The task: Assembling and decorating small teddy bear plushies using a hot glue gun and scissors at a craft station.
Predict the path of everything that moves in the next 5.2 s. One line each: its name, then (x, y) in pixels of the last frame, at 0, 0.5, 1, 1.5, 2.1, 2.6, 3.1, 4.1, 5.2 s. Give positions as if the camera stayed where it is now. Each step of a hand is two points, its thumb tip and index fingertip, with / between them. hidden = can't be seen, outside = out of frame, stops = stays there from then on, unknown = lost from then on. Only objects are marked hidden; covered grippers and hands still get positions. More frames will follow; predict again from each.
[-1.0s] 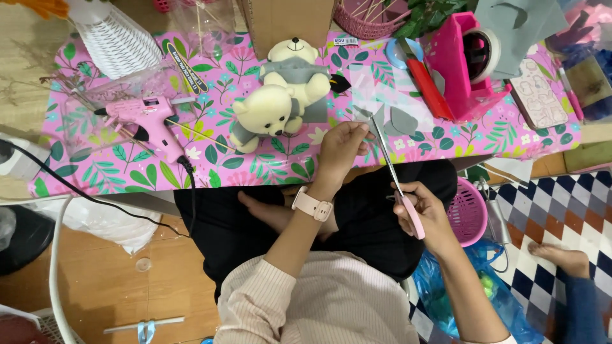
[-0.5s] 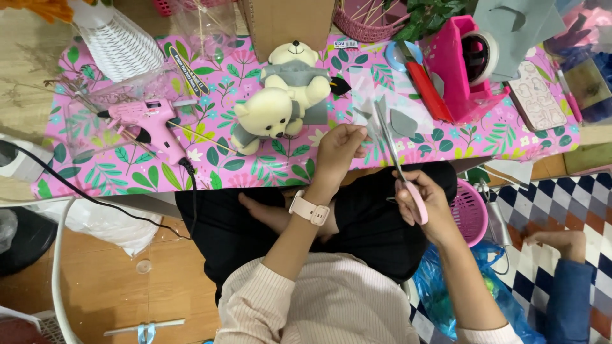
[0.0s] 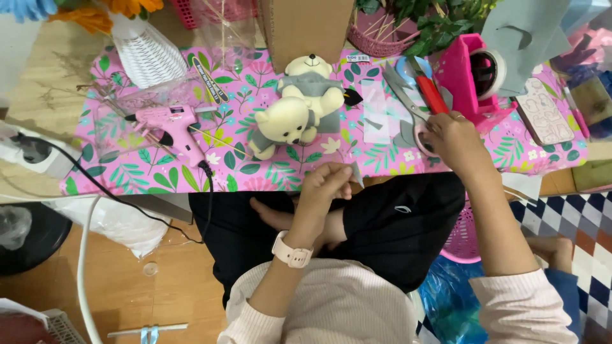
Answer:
pink-handled scissors: (414, 112) (363, 127) stops
cream teddy bear in grey shirt: (282, 126) (282, 126) (282, 126) (279, 119) (306, 162) (322, 177) (325, 181) (330, 187) (299, 168)
small grey fabric piece: (357, 175) (314, 190) (315, 183) (330, 160) (355, 184) (336, 186) (336, 192) (339, 198) (367, 112)
left hand: (349, 169)/(352, 171) (314, 188)/(321, 184) (291, 175)/(277, 157) (277, 140)/(258, 118) (306, 187)/(293, 164) (322, 203)/(309, 178) (324, 205)/(311, 180) (325, 215)/(313, 187) (301, 187)/(286, 171)
right hand: (424, 137)/(427, 123) (338, 193)/(338, 210) (316, 180)/(323, 170) (339, 165)/(334, 157) (342, 185)/(350, 175) (340, 184)/(340, 176) (338, 186)/(344, 178) (341, 192)/(351, 185) (375, 119)/(365, 108)

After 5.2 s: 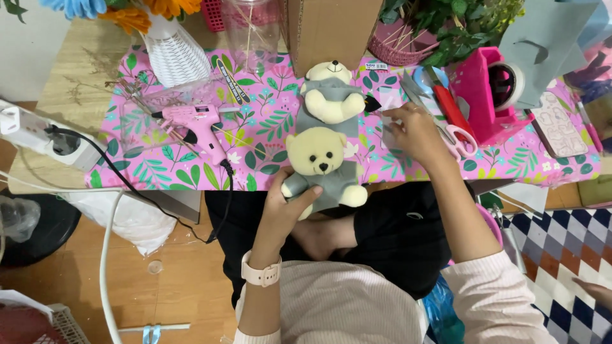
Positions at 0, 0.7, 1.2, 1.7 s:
cream teddy bear in grey shirt: (322, 171) (329, 171) (328, 149) (330, 151)
left hand: (325, 190)/(309, 173) (329, 194)/(315, 174) (331, 169)/(314, 155) (334, 170)/(315, 155)
right hand: (394, 126)/(384, 115) (397, 126)/(396, 123) (402, 127)/(402, 127) (407, 128)/(405, 128)

